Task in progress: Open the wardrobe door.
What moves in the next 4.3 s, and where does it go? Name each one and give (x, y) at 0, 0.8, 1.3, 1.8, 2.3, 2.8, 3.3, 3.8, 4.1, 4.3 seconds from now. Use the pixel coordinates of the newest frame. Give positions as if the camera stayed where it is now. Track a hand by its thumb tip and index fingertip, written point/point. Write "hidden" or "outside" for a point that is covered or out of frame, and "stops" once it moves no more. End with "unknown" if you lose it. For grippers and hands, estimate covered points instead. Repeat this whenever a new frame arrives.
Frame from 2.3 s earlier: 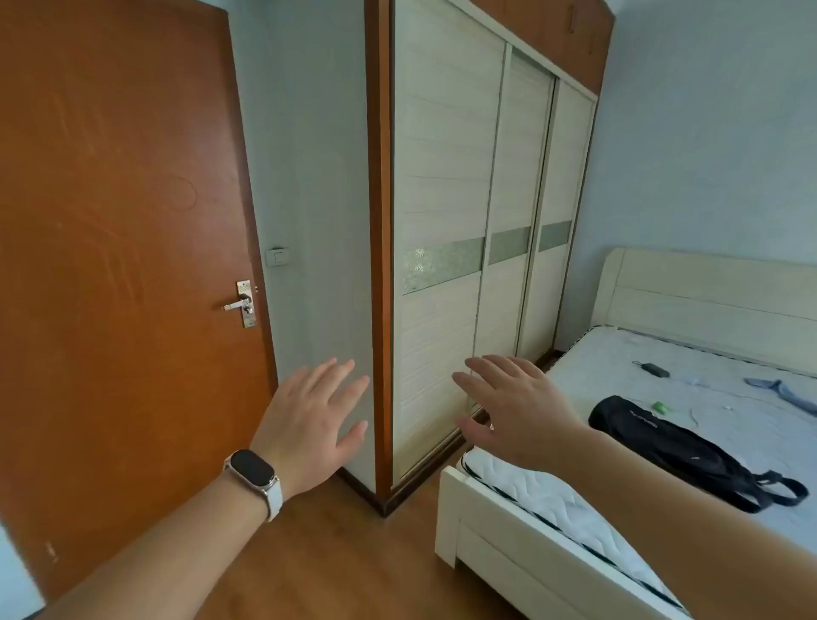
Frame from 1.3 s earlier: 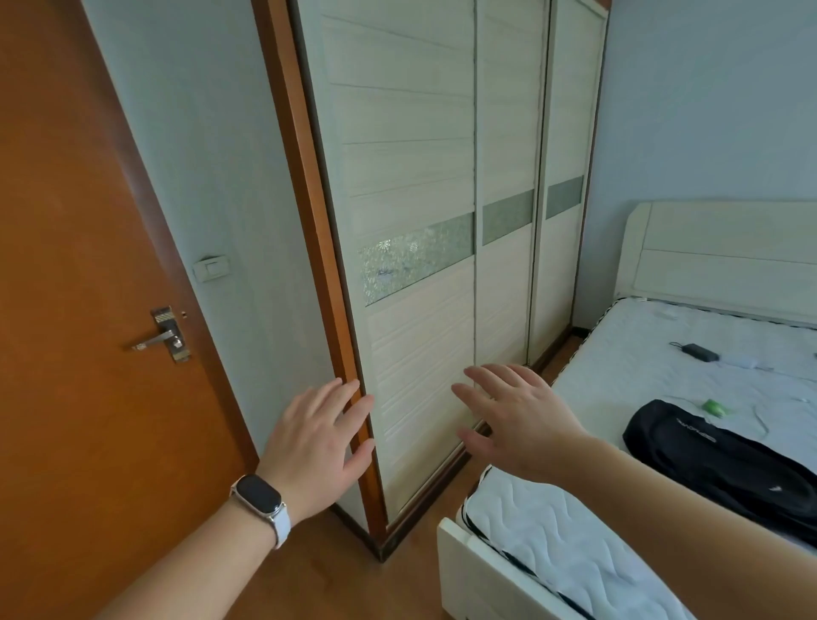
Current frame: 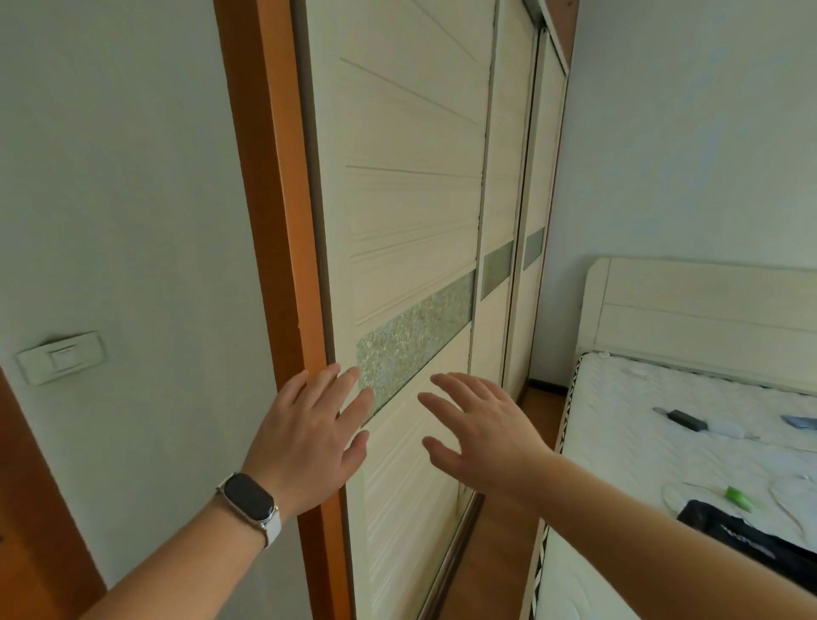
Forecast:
cream sliding wardrobe door with green band: (419, 313) (418, 297) (417, 296) (420, 293) (440, 285) (457, 277) (470, 273) (476, 272) stops
left hand: (363, 435)/(356, 404) (369, 318)/(354, 296) (362, 319)/(347, 299) (371, 319)/(353, 301) (401, 300)/(394, 287) (427, 284)/(422, 277) (444, 278)/(444, 265) (451, 277)/(451, 266) (452, 276)/(453, 267) (456, 273)/(456, 265)
right hand: (424, 439)/(424, 397) (364, 307)/(369, 274) (360, 302)/(366, 270) (365, 300)/(369, 269) (401, 283)/(406, 258) (429, 271)/(431, 249) (448, 262)/(451, 244) (452, 264)/(460, 241) (455, 263)/(462, 242) (461, 261)/(467, 241)

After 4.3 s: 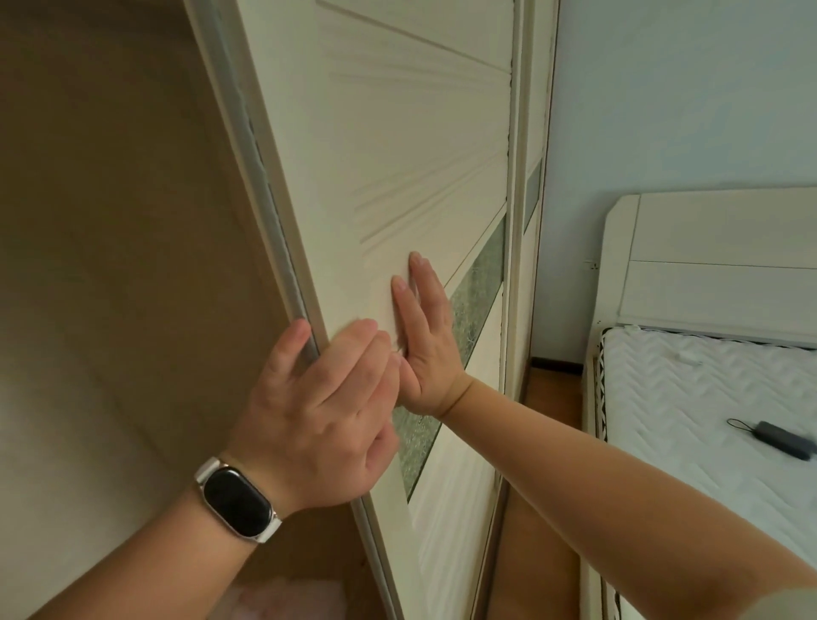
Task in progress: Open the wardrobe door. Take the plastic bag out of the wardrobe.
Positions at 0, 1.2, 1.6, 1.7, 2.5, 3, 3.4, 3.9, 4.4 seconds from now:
cream sliding wardrobe door with green band: (449, 288) (504, 247) (516, 513) stops
white plastic bag with red print: (283, 601) (283, 601) (283, 601) (283, 601) (283, 601) (283, 601) outside outside outside
left hand: (372, 390)/(372, 354) (439, 321)/(433, 296) (372, 462)/(366, 419) (344, 504)/(336, 462) outside outside outside outside outside
right hand: (387, 332)/(398, 262) (439, 283)/(441, 242) (426, 408)/(419, 360) (404, 463)/(393, 411) outside outside outside outside outside

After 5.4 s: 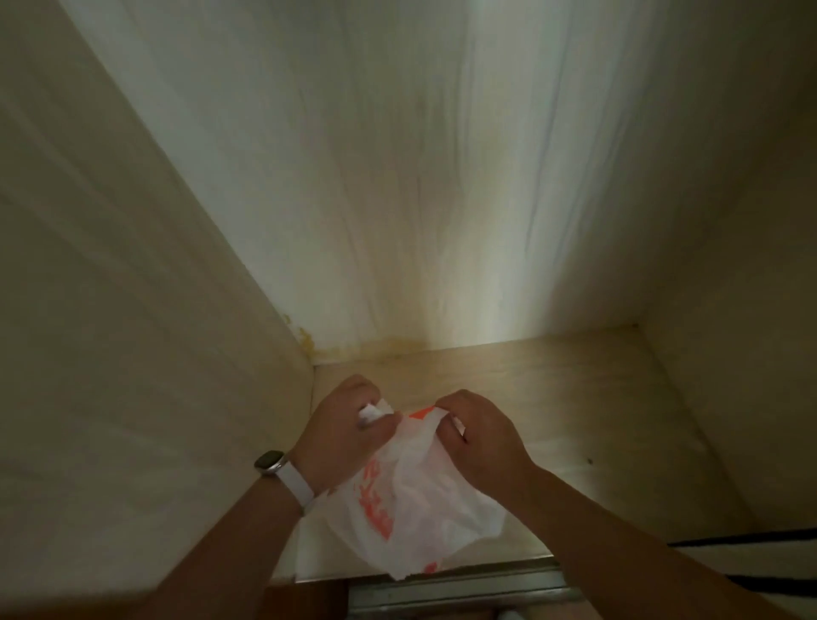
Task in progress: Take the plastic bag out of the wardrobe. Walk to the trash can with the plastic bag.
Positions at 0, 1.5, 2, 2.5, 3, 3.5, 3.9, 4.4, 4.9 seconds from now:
white plastic bag with red print: (408, 492) (341, 619) outside outside hidden hidden hidden hidden hidden
left hand: (398, 413)/(372, 423) (229, 550)/(244, 575) outside outside unknown
right hand: (442, 415)/(431, 411) (316, 563)/(301, 491) outside/(260, 599) outside outside unknown

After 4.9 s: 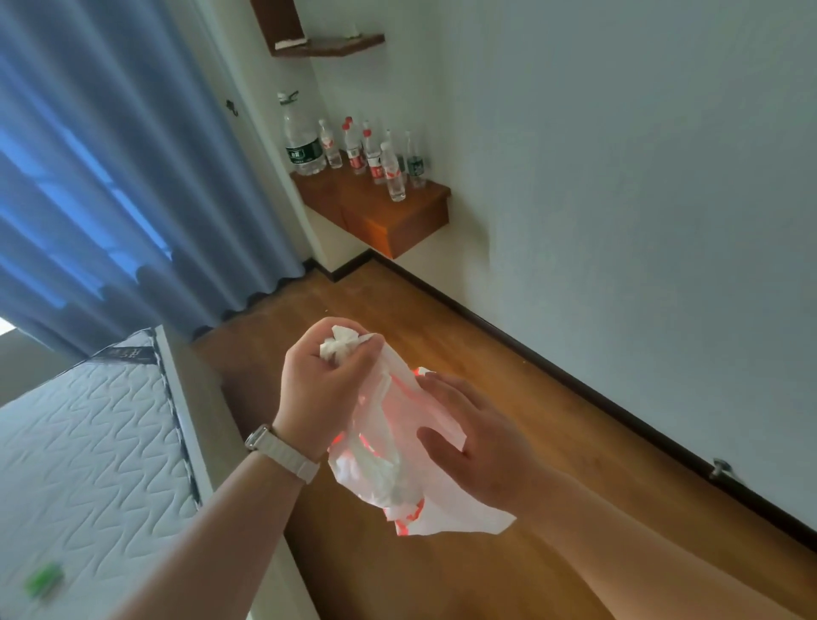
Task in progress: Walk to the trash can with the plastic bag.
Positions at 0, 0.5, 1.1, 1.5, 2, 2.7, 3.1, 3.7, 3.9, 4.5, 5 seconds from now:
white plastic bag with red print: (396, 447) (350, 336) (261, 256) (260, 208) (233, 181) (150, 187) (134, 192) (108, 172) (99, 178) (25, 203) outside
left hand: (375, 334)/(372, 337) (333, 258)/(330, 260) (245, 194)/(243, 197) (242, 166)/(240, 166) (207, 147)/(205, 145) (127, 160)/(124, 161) (108, 169)/(106, 169) (81, 152)/(81, 156) (69, 158)/(69, 160) outside outside
right hand: (416, 427)/(415, 380) (358, 328)/(363, 295) (268, 244)/(272, 227) (264, 202)/(260, 190) (229, 173)/(225, 165) (155, 181)/(151, 174) (134, 186)/(130, 183) (112, 175)/(101, 171) (98, 181)/(87, 179) (19, 202)/(6, 202) outside

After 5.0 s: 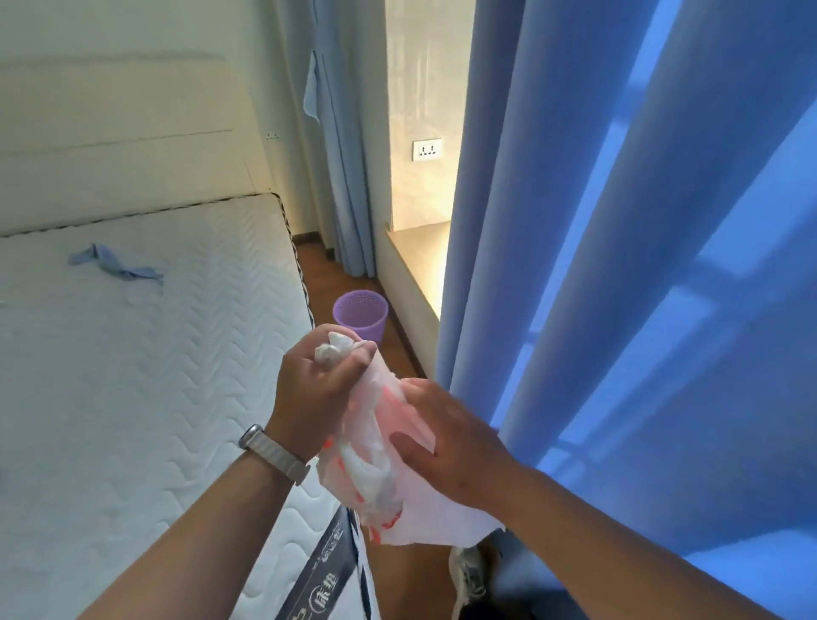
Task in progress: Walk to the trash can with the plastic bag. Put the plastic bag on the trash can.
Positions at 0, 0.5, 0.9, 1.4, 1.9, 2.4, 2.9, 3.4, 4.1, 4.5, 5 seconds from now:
white plastic bag with red print: (380, 454) (401, 326) (391, 286) (337, 225) (334, 201) (340, 182) (339, 226) (350, 277) (355, 289) (357, 295) (355, 300)
left hand: (367, 344)/(362, 352) (378, 247)/(370, 257) (372, 215)/(365, 222) (326, 174)/(323, 178) (327, 161)/(324, 161) (338, 150)/(336, 150) (338, 203)/(337, 204) (353, 256)/(352, 257) (360, 273)/(358, 274) (361, 277)/(361, 278) (360, 286)/(357, 288)
right hand: (393, 431)/(393, 382) (396, 303)/(389, 281) (389, 266)/(382, 253) (345, 223)/(345, 209) (343, 202)/(342, 191) (350, 194)/(348, 184) (349, 232)/(348, 226) (357, 278)/(357, 272) (363, 292)/(363, 288) (364, 295)/(364, 292) (356, 298)/(356, 294)

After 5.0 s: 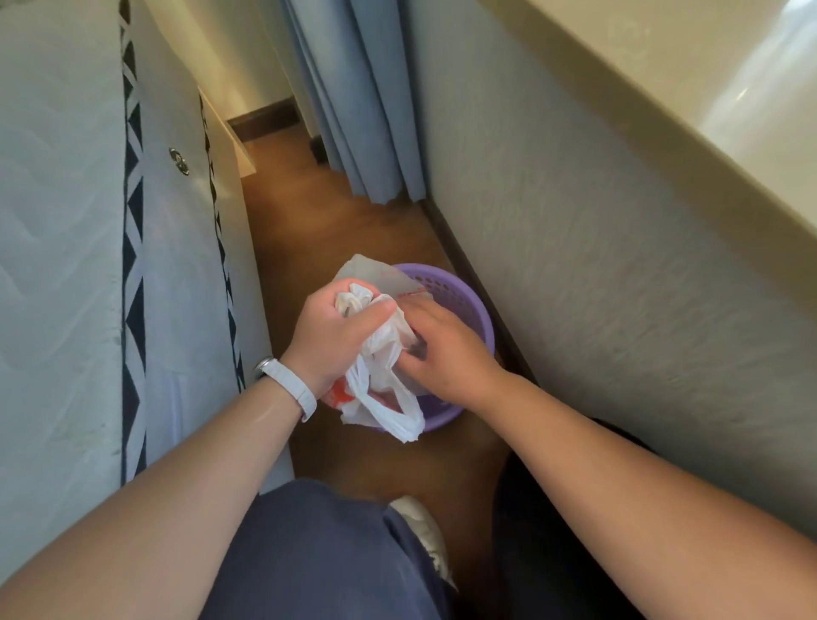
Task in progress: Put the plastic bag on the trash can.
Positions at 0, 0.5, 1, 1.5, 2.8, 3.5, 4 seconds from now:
white plastic bag with red print: (377, 352) (392, 361) (393, 360) (417, 353) (404, 356) (402, 357) (397, 336)
left hand: (389, 298)/(380, 297) (386, 332)/(380, 330) (392, 309)/(388, 318) (396, 343)/(383, 345) (305, 323)/(313, 327) (383, 335)/(390, 334) (364, 339)/(356, 288)
right hand: (380, 343)/(378, 318) (412, 351)/(415, 355) (403, 338)/(403, 320) (458, 294)/(460, 303) (474, 305)/(469, 305) (395, 338)/(385, 329) (432, 310)/(438, 275)

